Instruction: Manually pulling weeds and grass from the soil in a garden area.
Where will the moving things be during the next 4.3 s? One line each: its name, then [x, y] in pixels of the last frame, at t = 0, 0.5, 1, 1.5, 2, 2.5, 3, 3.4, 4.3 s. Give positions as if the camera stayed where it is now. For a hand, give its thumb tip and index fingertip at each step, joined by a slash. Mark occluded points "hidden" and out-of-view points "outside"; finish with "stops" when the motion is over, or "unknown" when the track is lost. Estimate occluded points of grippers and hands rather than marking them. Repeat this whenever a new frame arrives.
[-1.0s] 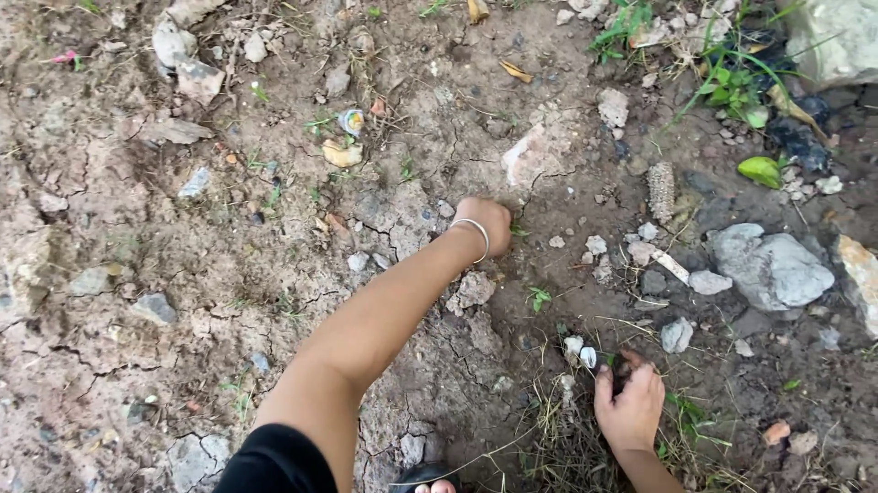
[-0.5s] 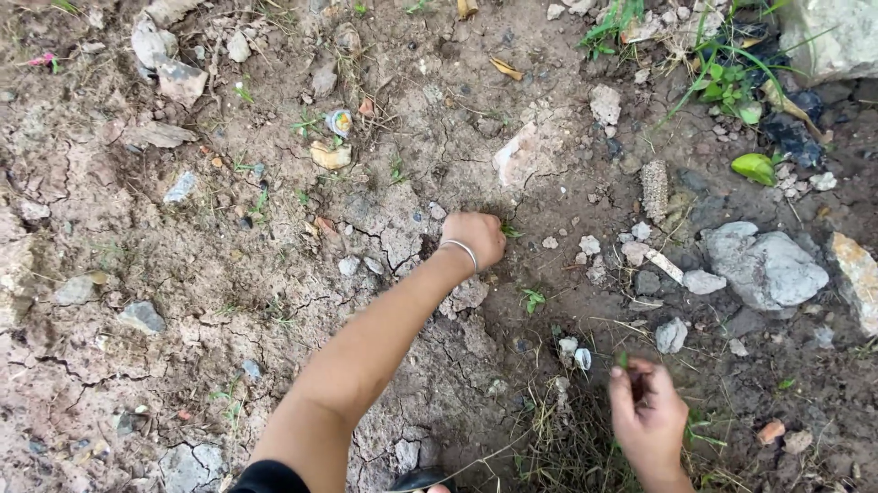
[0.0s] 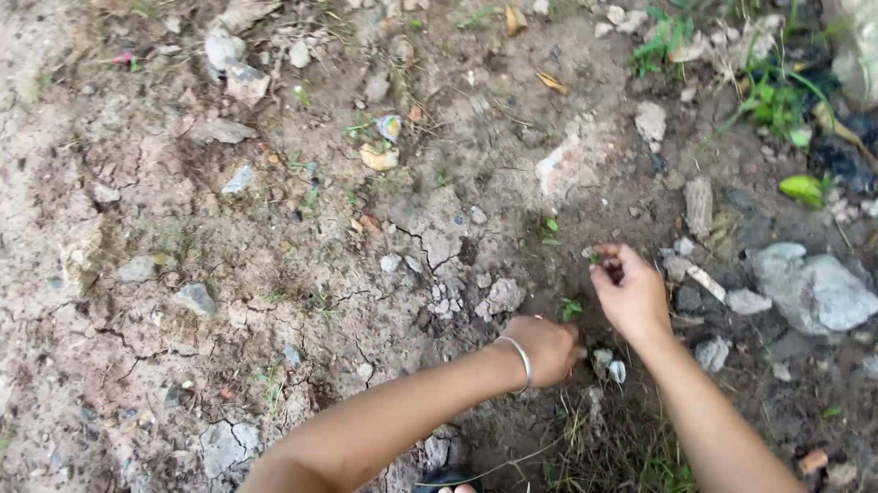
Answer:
small green leaf sprig: [595, 256] [572, 311] [553, 336] [567, 343] [563, 349] [560, 349] [556, 350] [547, 349] hidden
small tuft of grass and weeds: [310, 199] [310, 199] [298, 178] [328, 170] [329, 130] [373, 114] [266, 134] [259, 121] [596, 244]
left hand: [569, 363]/[555, 362] [449, 247]/[450, 244] [307, 186]/[298, 184] [341, 181]/[333, 156] [338, 132]/[335, 135] [370, 115]/[362, 118] [283, 142]/[269, 137] [250, 127]/[255, 135] [602, 297]/[593, 256]
right hand: [593, 274]/[597, 257] [572, 330]/[575, 318] [556, 353]/[556, 342] [567, 358]/[569, 349] [565, 362]/[566, 353] [560, 366]/[560, 361] [558, 365]/[559, 358] [547, 365]/[549, 354] [847, 319]/[854, 317]

